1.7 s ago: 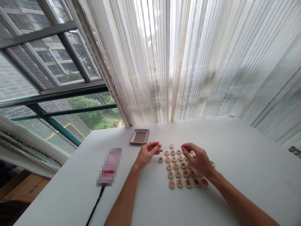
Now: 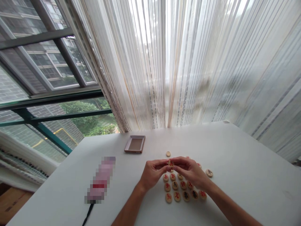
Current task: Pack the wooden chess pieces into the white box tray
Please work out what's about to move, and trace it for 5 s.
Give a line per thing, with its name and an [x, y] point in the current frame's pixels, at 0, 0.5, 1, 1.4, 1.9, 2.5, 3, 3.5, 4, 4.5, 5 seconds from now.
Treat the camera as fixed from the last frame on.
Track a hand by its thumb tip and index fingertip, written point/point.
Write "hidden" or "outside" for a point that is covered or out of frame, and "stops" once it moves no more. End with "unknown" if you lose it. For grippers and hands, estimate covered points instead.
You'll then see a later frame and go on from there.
round wooden chess piece with red character: [170, 163] [170, 163] [172, 165] [171, 165] [170, 164] [169, 164] [168, 164] [168, 164] [169, 164] [162, 160] [158, 154]
left hand: [171, 168]/[171, 161] [172, 169]/[171, 162] [174, 172]/[174, 164] [172, 171]/[172, 163] [171, 169]/[169, 163] [169, 166]/[169, 162] [169, 165]/[166, 165] [170, 167]/[168, 165] [170, 167]/[169, 163] [166, 161]/[165, 160] [159, 155]/[159, 150]
right hand: [174, 168]/[169, 162] [174, 166]/[169, 162] [174, 168]/[174, 167] [175, 166]/[171, 165] [173, 170]/[169, 164] [174, 168]/[170, 163] [173, 171]/[168, 166] [172, 171]/[169, 166] [173, 169]/[169, 164] [174, 167]/[170, 162] [177, 157]/[173, 155]

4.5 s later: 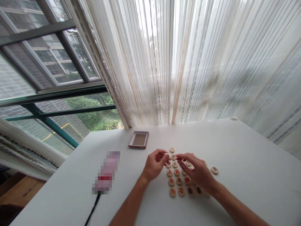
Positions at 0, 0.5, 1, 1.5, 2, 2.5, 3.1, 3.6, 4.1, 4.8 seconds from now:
round wooden chess piece with red character: [167, 155] [162, 150] [158, 151] [160, 152] [161, 155] [163, 174] stops
round wooden chess piece with red character: [172, 150] [172, 150] [171, 147] [183, 143] [194, 141] [190, 147] [189, 147] [188, 148] [177, 158] [175, 163]
left hand: [170, 157]/[169, 156] [163, 151]/[163, 146] [161, 149]/[160, 147] [163, 151]/[163, 148] [164, 155]/[161, 154] [164, 174]/[163, 172] [163, 170]/[161, 171] [162, 162]/[159, 168] [178, 161]/[176, 158] [176, 167]/[176, 161]
right hand: [179, 163]/[175, 158] [181, 153]/[178, 151] [168, 145]/[167, 142] [185, 145]/[182, 146] [197, 145]/[192, 142] [194, 151]/[188, 147] [193, 152]/[187, 148] [190, 153]/[186, 149] [181, 162]/[177, 157] [178, 167]/[175, 162]

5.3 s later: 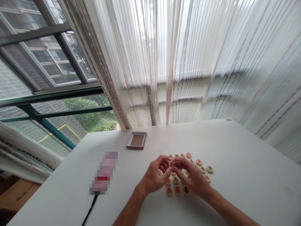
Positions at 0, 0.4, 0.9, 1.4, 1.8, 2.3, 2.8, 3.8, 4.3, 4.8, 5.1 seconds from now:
left hand: [173, 168]/[172, 161] [172, 166]/[172, 161] [171, 164]/[170, 162] [174, 167]/[173, 159] [175, 171]/[177, 164] [174, 169]/[175, 161] [172, 166]/[173, 163] [173, 168]/[176, 160] [175, 171]/[178, 163] stops
right hand: [174, 169]/[172, 162] [175, 169]/[173, 163] [176, 169]/[173, 163] [177, 166]/[174, 160] [176, 165]/[176, 164] [177, 167]/[175, 160] [178, 166]/[175, 162] [178, 168]/[176, 162] [177, 166]/[178, 165] [176, 166]/[175, 164] [176, 165]/[177, 168]

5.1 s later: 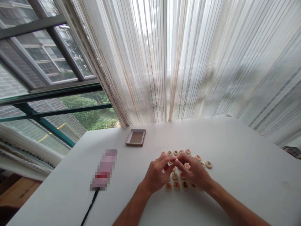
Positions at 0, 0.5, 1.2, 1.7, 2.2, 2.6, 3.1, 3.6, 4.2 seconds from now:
left hand: [173, 165]/[177, 159] [172, 165]/[175, 157] [173, 167]/[176, 160] [171, 163]/[173, 162] [174, 169]/[175, 161] [172, 164]/[172, 161] [171, 158]/[170, 156] [173, 162]/[172, 158] [173, 161]/[172, 158]
right hand: [176, 161]/[176, 165] [176, 162]/[175, 164] [176, 163]/[176, 168] [175, 167]/[176, 171] [175, 165]/[174, 169] [175, 166]/[174, 170] [176, 164]/[175, 160] stops

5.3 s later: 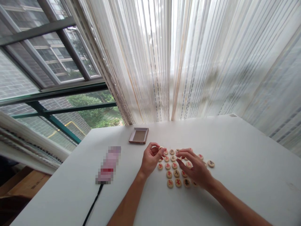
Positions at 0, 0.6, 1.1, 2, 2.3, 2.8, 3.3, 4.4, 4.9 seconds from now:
round wooden chess piece with red character: [162, 149] [173, 156] [160, 147] [160, 175] stops
left hand: [164, 148]/[159, 147] [173, 157]/[174, 153] [160, 148]/[160, 145] [162, 178]/[160, 172] [163, 179]/[158, 173] [162, 178]/[158, 174] [163, 175]/[158, 173] [162, 173]/[159, 171] [161, 164]/[157, 166]
right hand: [179, 160]/[176, 157] [179, 160]/[176, 156] [183, 156]/[180, 154] [186, 151]/[184, 150] [186, 151]/[184, 150] [187, 151]/[184, 150] [189, 153]/[183, 153] [178, 168]/[168, 169] [180, 173]/[169, 175]

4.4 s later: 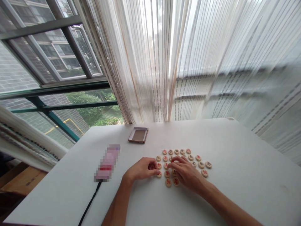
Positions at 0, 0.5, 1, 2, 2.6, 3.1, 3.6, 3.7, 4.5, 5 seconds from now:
left hand: [161, 173]/[157, 171] [160, 164]/[156, 166] [160, 164]/[156, 166] [161, 166]/[156, 167] [160, 162]/[155, 165] [158, 156]/[157, 155] [158, 157]/[157, 157] [159, 160]/[156, 159] [161, 168]/[156, 166] [160, 164]/[156, 164]
right hand: [176, 169]/[167, 169] [178, 173]/[168, 175] [178, 170]/[168, 170] [177, 169]/[168, 168] [175, 166]/[167, 163] [177, 164]/[167, 160] [183, 163]/[171, 156] [183, 164]/[171, 160] [178, 170]/[167, 168] [178, 174]/[168, 175]

